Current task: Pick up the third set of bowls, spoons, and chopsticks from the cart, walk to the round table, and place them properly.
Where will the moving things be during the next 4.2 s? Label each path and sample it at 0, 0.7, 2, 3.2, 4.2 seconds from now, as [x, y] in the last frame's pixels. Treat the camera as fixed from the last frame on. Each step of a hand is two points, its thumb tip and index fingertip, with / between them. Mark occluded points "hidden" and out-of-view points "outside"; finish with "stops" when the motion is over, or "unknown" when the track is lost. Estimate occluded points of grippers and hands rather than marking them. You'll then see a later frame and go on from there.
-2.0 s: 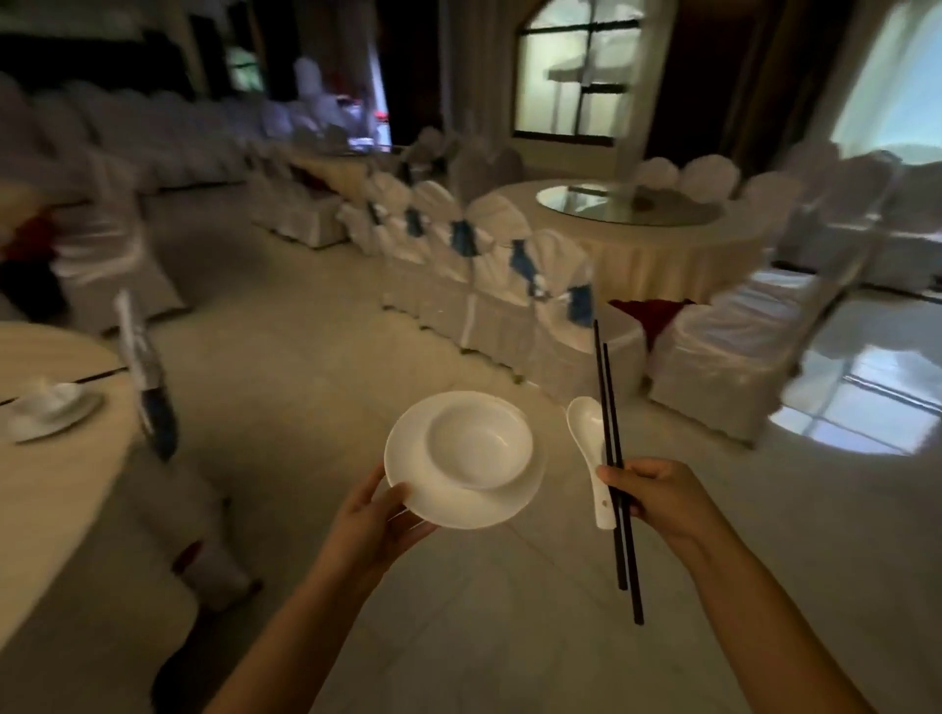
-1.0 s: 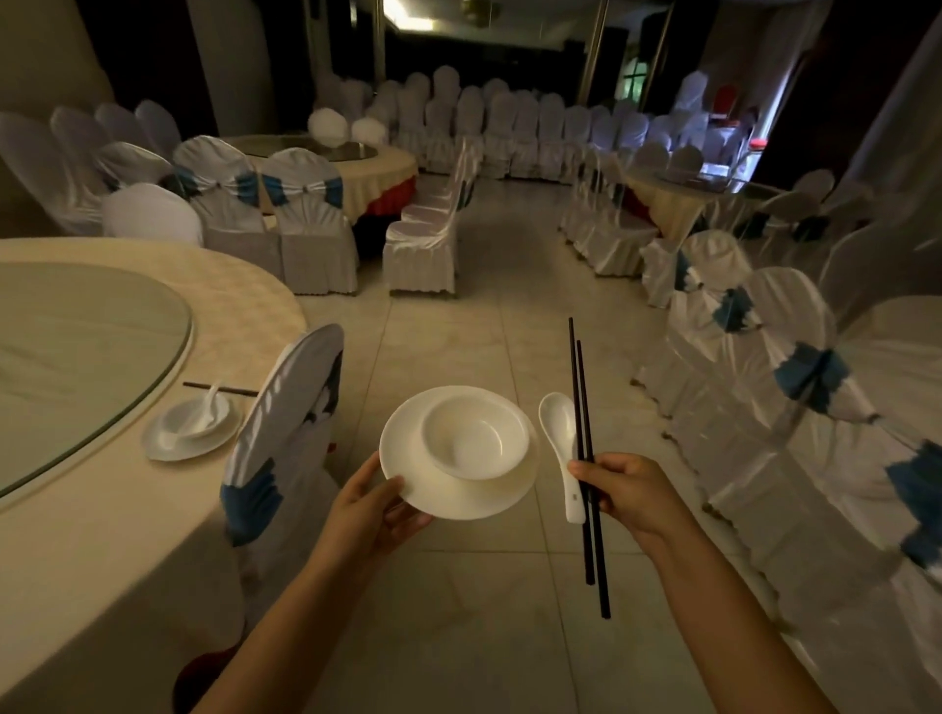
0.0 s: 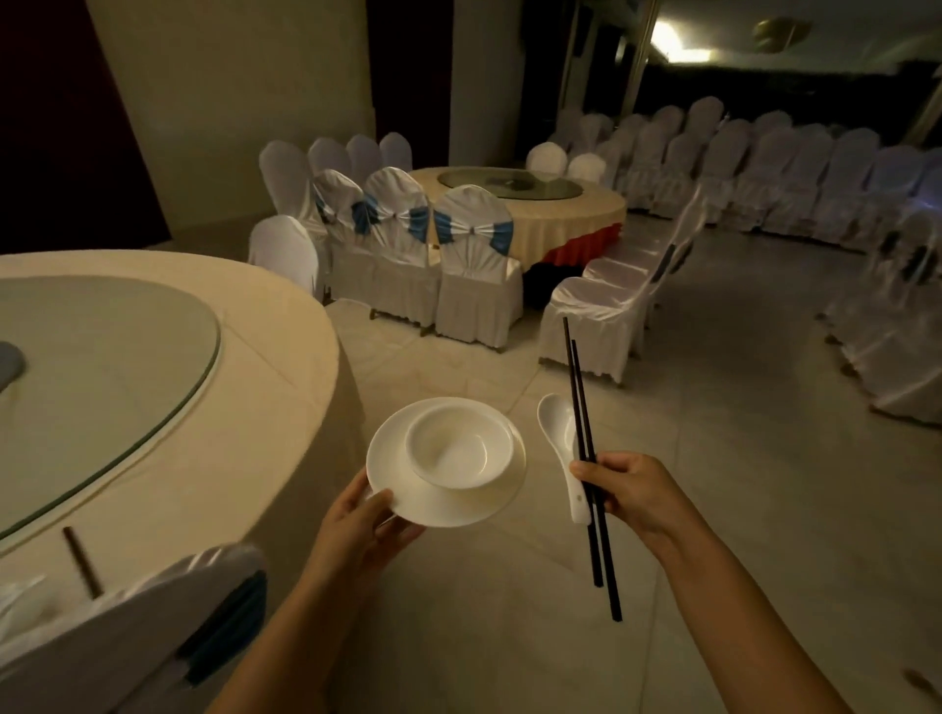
white bowl on saucer: [447, 459] [452, 281] [316, 213] [226, 254] [242, 279]
white ceramic spoon: [565, 453] [506, 262] [332, 178] [209, 223] [232, 269]
pair of black chopsticks: [590, 468] [521, 263] [336, 177] [201, 219] [227, 268]
left hand: [397, 481]/[389, 448] [436, 294]/[421, 286] [320, 222]/[304, 218] [246, 255]/[235, 262] [258, 282]/[248, 285]
right hand: [564, 456]/[568, 465] [511, 267]/[513, 269] [332, 179]/[334, 181] [207, 220]/[207, 220] [225, 263]/[226, 266]

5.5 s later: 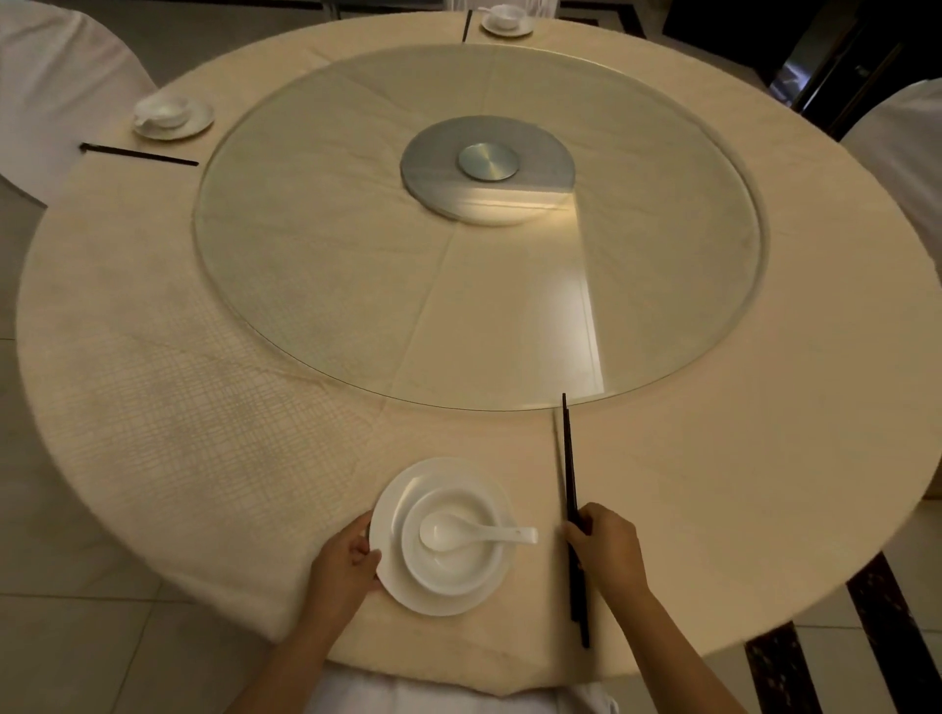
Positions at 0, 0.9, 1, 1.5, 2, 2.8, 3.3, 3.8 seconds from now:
pair of black chopsticks: [574, 520] [558, 536] [555, 533] [548, 542] [546, 540] [544, 542] [541, 548] [540, 553]
left hand: [375, 554]/[378, 511] [371, 552]/[376, 520] [371, 552]/[379, 520] [374, 555]/[380, 518] [378, 559]/[380, 524] [376, 559]/[381, 524] [377, 561]/[380, 525] [372, 566]/[361, 527]
right hand: [569, 526]/[577, 539] [553, 529]/[567, 537] [556, 532]/[563, 539] [554, 541]/[555, 544] [549, 547]/[563, 548] [507, 546]/[504, 556] [542, 576]/[538, 567] [559, 554]/[567, 533]

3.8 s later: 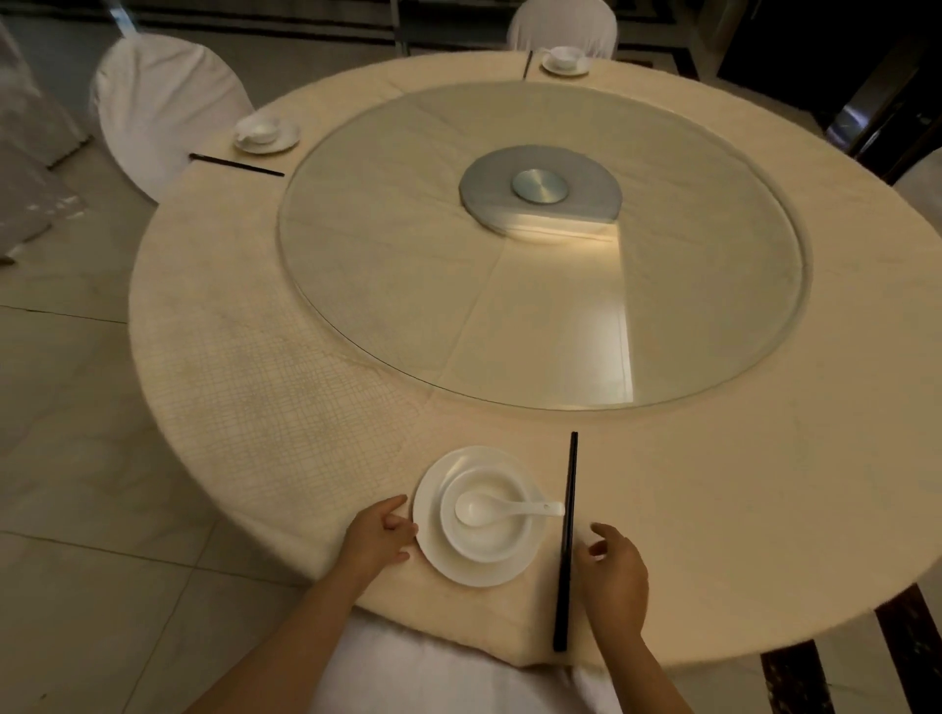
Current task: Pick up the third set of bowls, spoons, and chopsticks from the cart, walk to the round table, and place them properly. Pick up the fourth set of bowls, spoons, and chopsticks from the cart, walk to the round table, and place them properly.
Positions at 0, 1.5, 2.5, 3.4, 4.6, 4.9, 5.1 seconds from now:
left hand: [413, 531]/[404, 498] outside outside outside outside outside outside
right hand: [585, 541]/[594, 525] outside outside outside outside outside outside

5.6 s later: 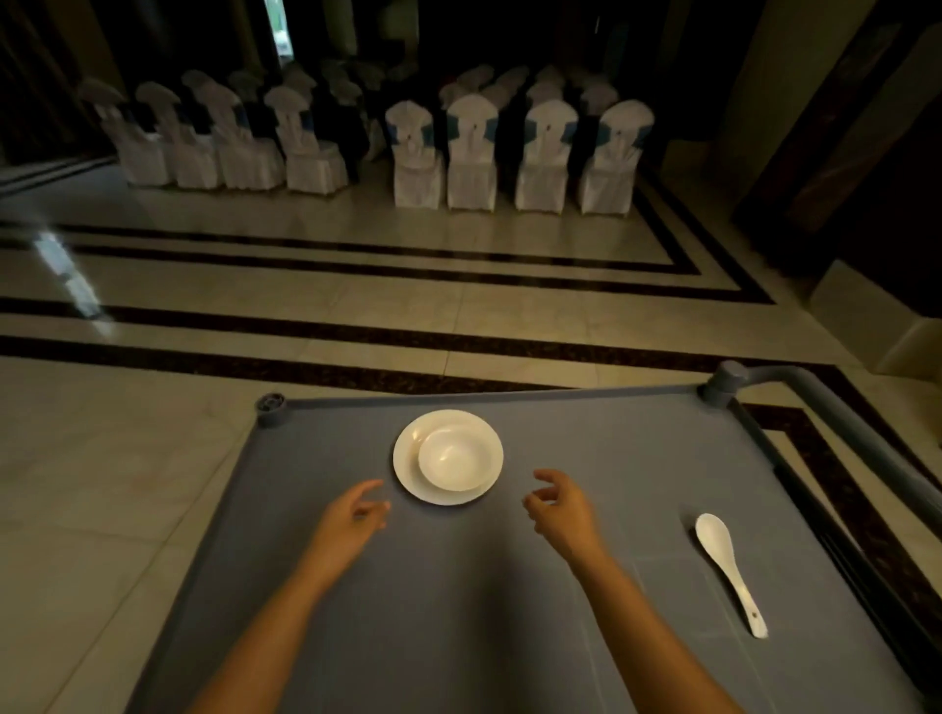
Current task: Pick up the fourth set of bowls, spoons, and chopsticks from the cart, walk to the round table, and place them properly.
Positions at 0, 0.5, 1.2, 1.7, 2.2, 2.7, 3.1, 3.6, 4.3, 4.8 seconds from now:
white bowl on saucer: [449, 456] [450, 454] [492, 458] [560, 482] [620, 497] [639, 490] [620, 492] [598, 488] [609, 481] [797, 559]
white ceramic spoon: [729, 568] [729, 568] [729, 568] [729, 568] [729, 568] [729, 568] [729, 568] [702, 567] [715, 574] outside
pair of black chopsticks: [854, 567] [854, 567] [854, 567] [854, 567] [847, 562] [799, 574] [729, 562] [707, 575] [717, 584] outside
left hand: [383, 509]/[381, 487] [403, 473]/[403, 472] [452, 480]/[446, 470] [520, 491]/[520, 472] [571, 504]/[571, 481] [587, 501]/[582, 478] [567, 506]/[561, 483] [549, 503]/[542, 480] [562, 489]/[557, 464] [727, 546]/[731, 518]
right hand: [527, 497]/[533, 476] [514, 479]/[510, 476] [543, 479]/[540, 472] [627, 509]/[622, 500] [871, 596]/[879, 580] [812, 598]/[816, 594] [744, 585]/[748, 581] [717, 594]/[717, 594] [717, 596]/[720, 601] outside

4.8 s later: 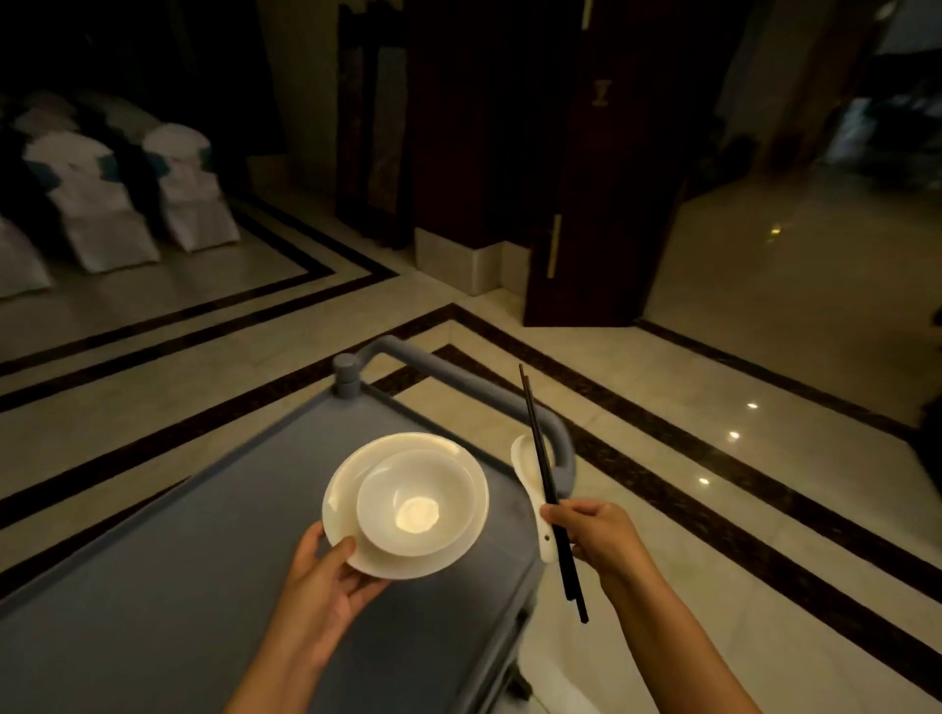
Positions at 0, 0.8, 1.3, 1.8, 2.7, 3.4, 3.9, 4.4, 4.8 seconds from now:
white bowl on saucer: [406, 505] outside outside outside outside hidden hidden hidden hidden
white ceramic spoon: [533, 490] outside outside outside outside hidden hidden hidden hidden
pair of black chopsticks: [552, 495] outside outside outside outside hidden hidden hidden hidden
left hand: [356, 539]/[352, 511] [925, 474]/[917, 456] outside outside outside unknown
right hand: [539, 510]/[540, 513] outside outside outside outside unknown

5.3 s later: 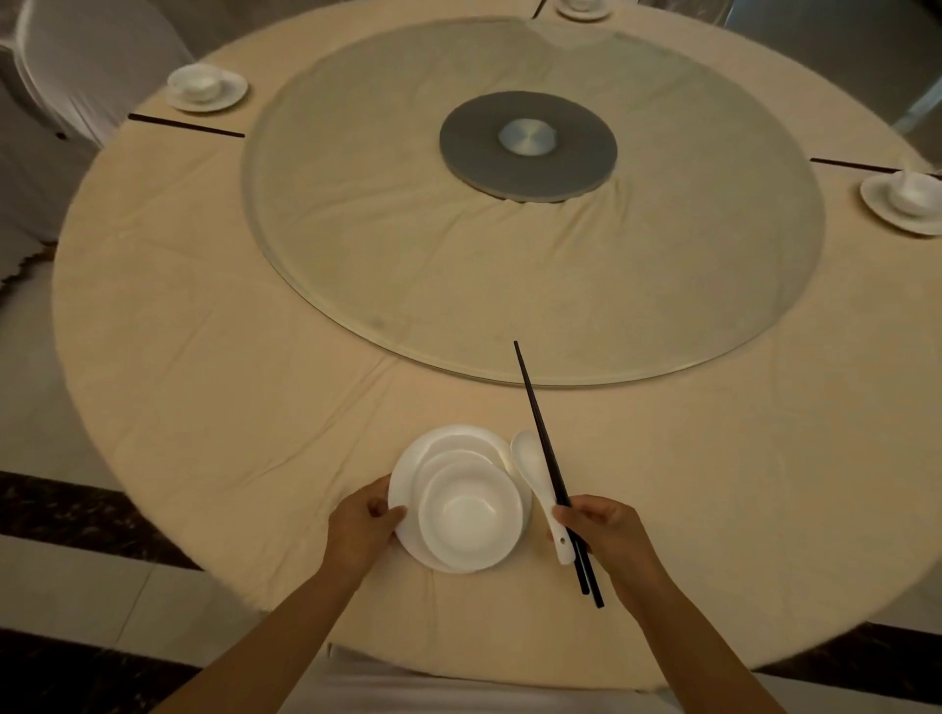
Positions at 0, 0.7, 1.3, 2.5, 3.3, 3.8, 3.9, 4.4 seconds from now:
white bowl on saucer: [461, 499] [461, 500] [460, 498] [460, 499] [460, 498] [465, 502] [471, 512] [476, 528]
white ceramic spoon: [542, 492] [470, 530] [468, 520] [498, 538] stops
pair of black chopsticks: [556, 477] [510, 499] [524, 474] [579, 508] [568, 519] [568, 520] [570, 523] [578, 538]
left hand: [402, 507]/[401, 471] [423, 509]/[426, 509] [422, 506]/[424, 505] [424, 506]/[425, 503] [389, 477]/[384, 471] [394, 501]/[405, 474] [400, 507]/[408, 480] [405, 530]/[411, 501]
right hand: [553, 510]/[548, 520] [517, 525]/[524, 538] [526, 490]/[527, 498] [582, 517]/[590, 528] [564, 525]/[579, 538] [572, 535]/[576, 543] [573, 537]/[576, 546] [581, 556]/[585, 559]

